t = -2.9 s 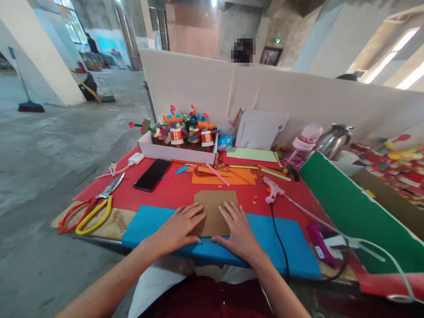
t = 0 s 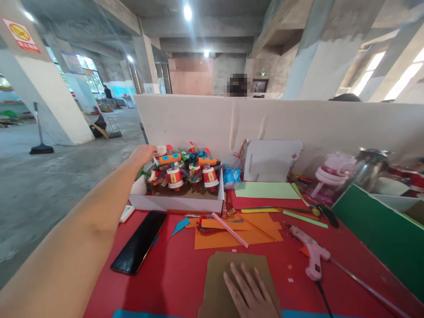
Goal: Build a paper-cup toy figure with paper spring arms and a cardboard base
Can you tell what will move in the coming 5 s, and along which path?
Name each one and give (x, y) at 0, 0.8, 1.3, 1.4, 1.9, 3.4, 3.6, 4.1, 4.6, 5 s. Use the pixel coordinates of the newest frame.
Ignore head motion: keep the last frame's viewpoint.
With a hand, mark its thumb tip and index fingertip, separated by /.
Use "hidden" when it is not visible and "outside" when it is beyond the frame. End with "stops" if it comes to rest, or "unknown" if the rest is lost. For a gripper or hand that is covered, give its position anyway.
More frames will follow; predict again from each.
red and white paper cup: (161, 152) (177, 237) outside outside (349, 301) outside outside (284, 287) (236, 309) outside
brown cardboard piece: (238, 286) (238, 286) (238, 286) (238, 286) (238, 286) outside outside (252, 303) stops
left hand: (155, 153)/(155, 156) (151, 260)/(147, 255) outside outside outside (207, 307)/(211, 272) outside (211, 308)/(209, 292) (180, 297)/(188, 290) (181, 298)/(189, 293)
right hand: (220, 317)/(221, 273) outside/(231, 274) outside/(249, 280) outside/(262, 281) (366, 303)/(341, 280) outside outside (285, 301)/(280, 255) outside/(235, 282) outside/(230, 290)

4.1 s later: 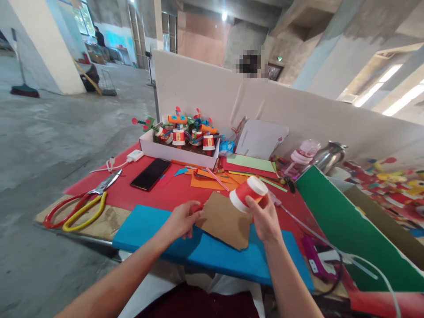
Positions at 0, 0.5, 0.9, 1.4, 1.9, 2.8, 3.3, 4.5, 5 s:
red and white paper cup: (248, 194) (217, 211) (214, 215) stops
white pen: (191, 168) (191, 168) (191, 168) (191, 168) (191, 168) (191, 168) hidden (194, 168) (186, 198)
left hand: (202, 208)/(200, 205) (181, 204)/(186, 204) (182, 204)/(186, 205) (185, 202)/(199, 197) (203, 214)/(222, 216) (207, 215)/(218, 221) (199, 165)/(203, 167) (188, 164)/(188, 166) (190, 195)/(187, 195)
right hand: (247, 196)/(251, 184) (211, 217)/(218, 200) (208, 220)/(215, 203) (209, 221)/(215, 205) (216, 221)/(220, 200) (212, 222)/(212, 209) stops

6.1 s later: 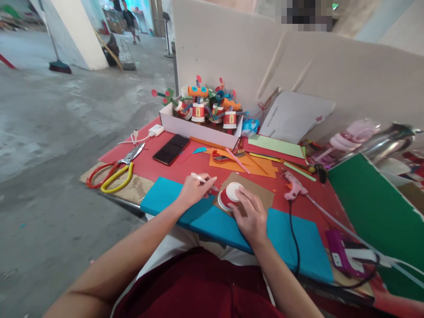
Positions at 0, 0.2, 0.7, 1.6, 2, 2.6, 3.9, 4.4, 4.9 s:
white pen: (204, 181) (204, 182) (204, 182) (206, 181) (207, 182) (202, 193) (209, 225) (213, 230) (210, 195)
left hand: (217, 178)/(212, 188) (217, 178)/(212, 188) (217, 178)/(212, 187) (220, 179)/(213, 189) (220, 179)/(213, 189) (217, 188)/(207, 199) (220, 210)/(214, 222) (224, 214)/(218, 226) (222, 188)/(219, 186)

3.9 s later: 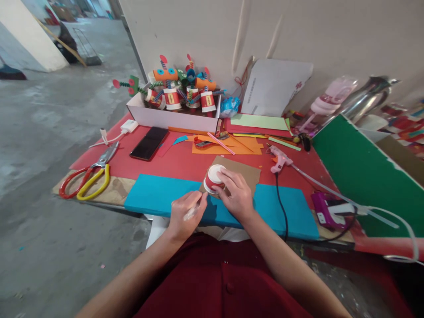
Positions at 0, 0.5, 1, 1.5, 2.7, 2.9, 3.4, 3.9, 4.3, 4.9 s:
white pen: (193, 209) (198, 213) (185, 180) (210, 181) (220, 144) (213, 146) (208, 153) (206, 153) (208, 153) (213, 152)
left hand: (205, 194)/(202, 206) (209, 196)/(206, 209) (201, 171)/(198, 169) (223, 175)/(223, 168) (225, 182)/(228, 175) (224, 184)/(228, 173) (224, 185)/(228, 173) (222, 183)/(227, 175) (221, 184)/(228, 177) (224, 185)/(231, 178)
right hand: (215, 186)/(215, 173) (215, 186)/(214, 173) (216, 186)/(214, 174) (219, 186)/(217, 175) (214, 146)/(217, 152) (207, 150)/(210, 154) (203, 158)/(205, 161) (202, 160)/(204, 163) (205, 162)/(205, 163) (208, 161)/(209, 162)

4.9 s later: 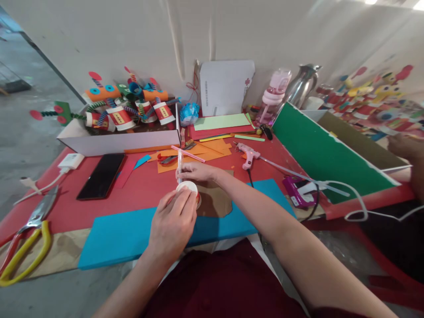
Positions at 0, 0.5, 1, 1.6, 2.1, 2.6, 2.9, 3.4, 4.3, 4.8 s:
white pen: (180, 166) (188, 163) (199, 166) (210, 173) (217, 181) (220, 188) (220, 190) (220, 193) (218, 196) (219, 229)
left hand: (193, 203)/(200, 192) (193, 203)/(200, 192) (193, 205)/(201, 192) (194, 206)/(204, 193) (189, 206)/(201, 195) (180, 205)/(196, 198) stops
right hand: (176, 177)/(178, 178) (183, 174)/(184, 176) (192, 174)/(193, 175) (203, 178)/(204, 179) (209, 186)/(209, 186) (212, 193)/(211, 193) (211, 195)/(210, 197) (212, 197)/(210, 199) (209, 201)/(207, 203) (207, 226)/(204, 224)

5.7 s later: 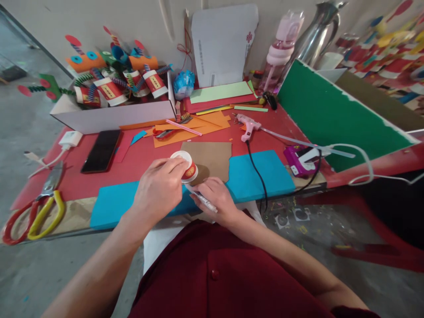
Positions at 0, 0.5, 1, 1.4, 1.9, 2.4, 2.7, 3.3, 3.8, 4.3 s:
red and white paper cup: (184, 165) (184, 165) (184, 165) (184, 165) (185, 165) (188, 166) (168, 130) (111, 84) (125, 62) (145, 97)
white pen: (201, 198) (207, 194) (213, 189) (217, 183) (210, 117) (208, 125) (204, 122) (205, 119) (202, 121) (199, 122)
left hand: (176, 174)/(191, 165) (178, 173)/(192, 165) (178, 173)/(192, 165) (178, 174)/(192, 166) (182, 171)/(191, 169) (189, 167)/(192, 164) (162, 121)/(160, 112) (107, 85)/(100, 85) (139, 73)/(123, 53) (152, 99)/(149, 86)
right hand: (193, 195)/(192, 196) (198, 192)/(197, 194) (204, 186)/(203, 190) (209, 180)/(209, 184) (207, 113)/(203, 115) (205, 128)/(199, 124) (202, 123)/(195, 119) (198, 120)/(193, 118) (198, 123)/(192, 121) (197, 128)/(189, 124)

